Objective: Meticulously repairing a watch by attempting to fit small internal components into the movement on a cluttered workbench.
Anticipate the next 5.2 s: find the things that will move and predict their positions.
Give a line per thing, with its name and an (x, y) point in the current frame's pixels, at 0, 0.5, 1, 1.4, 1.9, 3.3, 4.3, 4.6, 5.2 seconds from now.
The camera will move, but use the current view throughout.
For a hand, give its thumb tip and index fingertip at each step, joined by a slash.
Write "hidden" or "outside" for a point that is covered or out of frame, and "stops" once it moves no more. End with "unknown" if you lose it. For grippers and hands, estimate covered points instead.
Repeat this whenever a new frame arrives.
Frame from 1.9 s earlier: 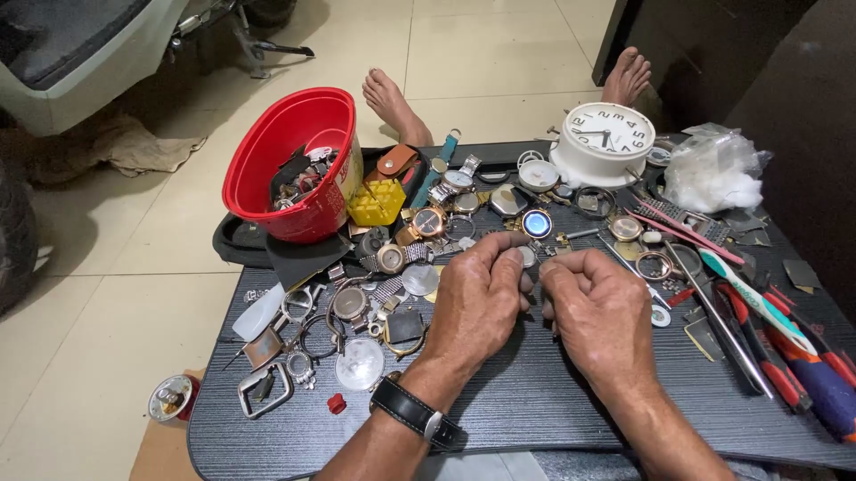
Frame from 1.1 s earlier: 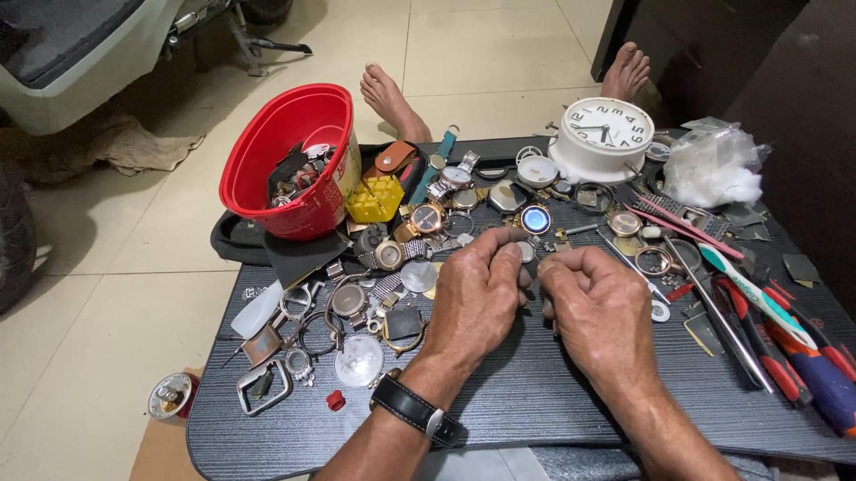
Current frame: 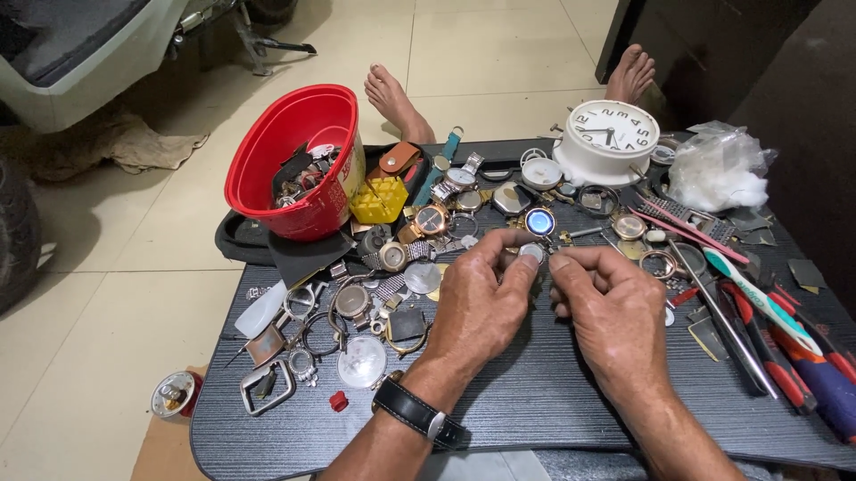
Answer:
left hand: (524, 264)/(529, 241) (518, 254)/(508, 219) (512, 242)/(510, 235) (529, 243)/(533, 237) (528, 253)/(523, 245) (523, 261)/(525, 252) (513, 232)/(528, 265) (527, 261)/(529, 253) (528, 261)/(528, 255)
right hand: (560, 265)/(556, 257) (548, 271)/(545, 270) (548, 269)/(544, 252) (535, 282)/(544, 251) (564, 261)/(564, 245) (547, 289)/(548, 289) (560, 285)/(558, 286) (560, 284)/(557, 288) (551, 289)/(550, 291)

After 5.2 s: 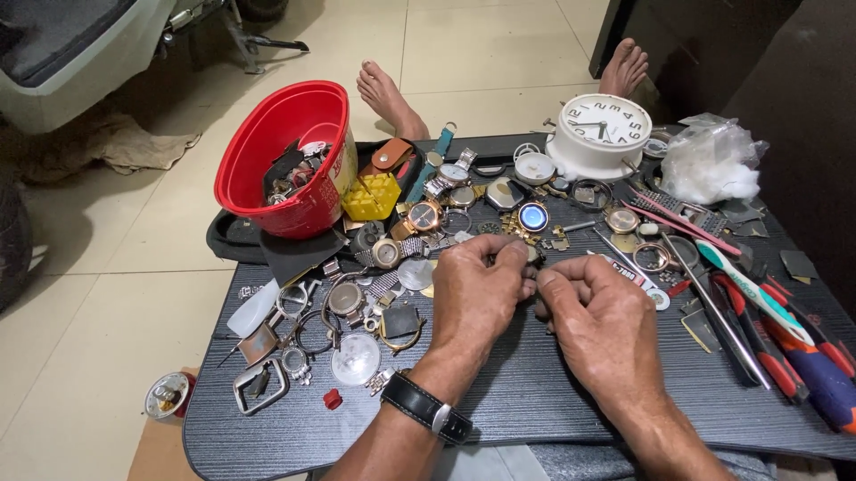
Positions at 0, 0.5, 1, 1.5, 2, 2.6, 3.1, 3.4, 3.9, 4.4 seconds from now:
small metal wristwatch with link band: (531, 259) (529, 263) (537, 263) (519, 240) (533, 270) (554, 276) (552, 281) (549, 276) (548, 279) (546, 282)
left hand: (522, 255)/(522, 250) (523, 247)/(521, 241) (531, 253)/(525, 244) (493, 226)/(495, 233) (507, 233)/(522, 254) (535, 255)/(548, 274) (540, 259)/(543, 286) (536, 260)/(546, 280) (540, 262)/(539, 289) (540, 262)/(540, 287)
right hand: (545, 283)/(544, 285) (554, 282)/(554, 280) (547, 281)/(547, 271) (581, 276)/(573, 265) (587, 260)/(595, 246) (600, 247)/(635, 218) (585, 252)/(597, 229) (562, 268)/(561, 245) (561, 269)/(556, 242) (562, 274)/(547, 252)

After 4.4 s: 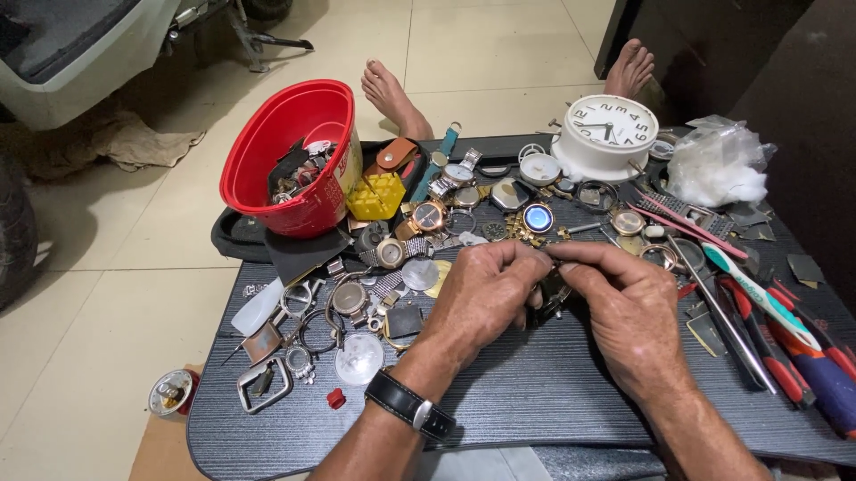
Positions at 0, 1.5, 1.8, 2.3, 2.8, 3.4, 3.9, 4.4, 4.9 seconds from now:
small metal wristwatch with link band: (551, 283) (556, 272) (555, 273) (557, 270) (556, 271) (557, 271) (558, 271) (556, 271) (550, 260)
right hand: (567, 274)/(552, 253) (633, 223)/(610, 222) (628, 261)/(599, 254) (625, 250)/(614, 243) (601, 255)/(593, 241) (604, 256)/(589, 250) (587, 249)/(601, 254) (603, 227)/(607, 224) (567, 279)/(566, 259)

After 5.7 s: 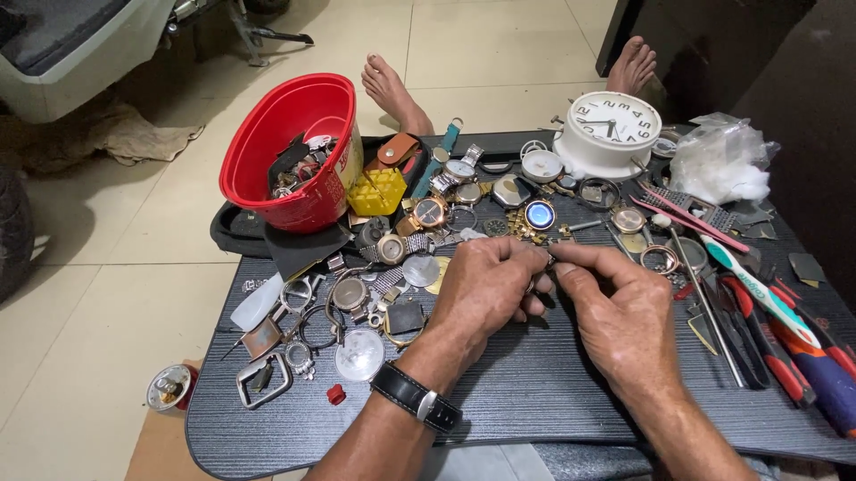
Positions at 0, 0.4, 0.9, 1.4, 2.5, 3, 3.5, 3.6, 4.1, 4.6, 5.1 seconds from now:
small metal wristwatch with link band: (550, 261) (550, 263) (546, 254) (541, 277) (551, 269) (551, 258) (556, 262) (556, 262) (556, 264) (551, 261) (550, 258)
left hand: (543, 259)/(548, 277) (544, 261)/(546, 280) (536, 248)/(543, 264) (537, 249)/(545, 255) (539, 266)/(547, 268) (549, 274)/(555, 272) (549, 286)/(554, 273) (554, 288)/(550, 267) (552, 292)/(548, 275) (547, 283)/(539, 266) (546, 279)/(537, 261)
right hand: (566, 274)/(556, 256) (566, 276)/(553, 253) (560, 272)/(575, 249) (567, 278)/(560, 265) (568, 267)/(559, 276) (574, 258)/(564, 270) (579, 257)/(570, 265) (581, 256)/(572, 265) (580, 256)/(571, 265) (574, 257)/(567, 268) (569, 259)/(564, 270)

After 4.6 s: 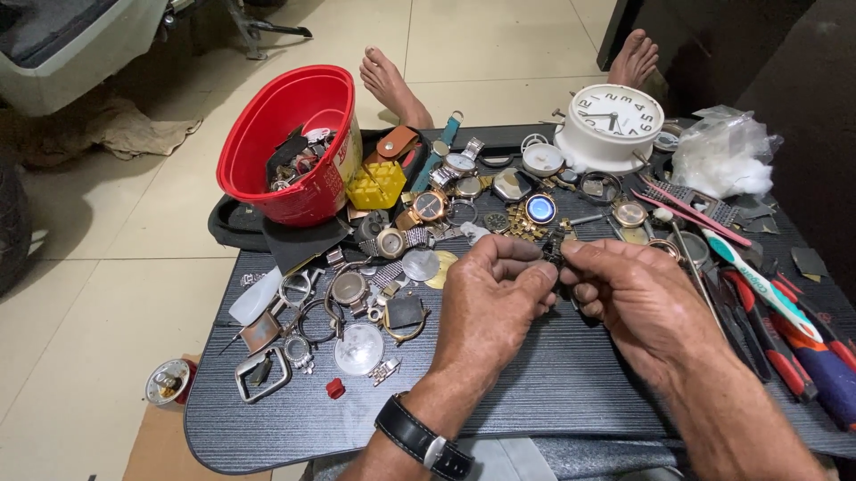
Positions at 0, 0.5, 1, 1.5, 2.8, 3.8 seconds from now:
left hand: (548, 276)/(540, 259) (547, 272)/(538, 254) (544, 272)/(538, 255) (541, 270)/(537, 256) (532, 268)/(520, 236) (531, 270)/(519, 239)
right hand: (575, 250)/(568, 260) (570, 252)/(565, 263) (569, 251)/(562, 263) (567, 254)/(560, 264) (564, 280)/(552, 265) (563, 280)/(555, 263)

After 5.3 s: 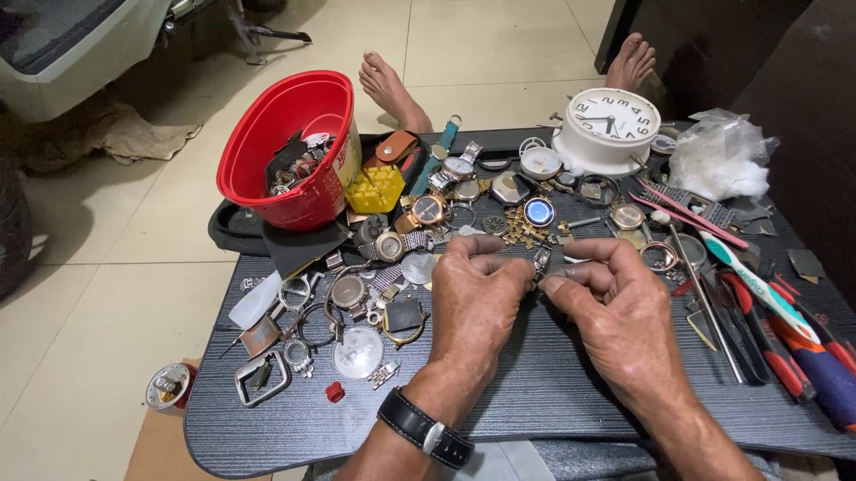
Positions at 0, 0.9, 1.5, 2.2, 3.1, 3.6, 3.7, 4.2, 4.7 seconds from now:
right hand: (553, 292)/(567, 252) (552, 296)/(564, 269) (553, 288)/(554, 253) (548, 282)/(551, 269) (543, 277)/(546, 273) (543, 280)/(543, 284) stops

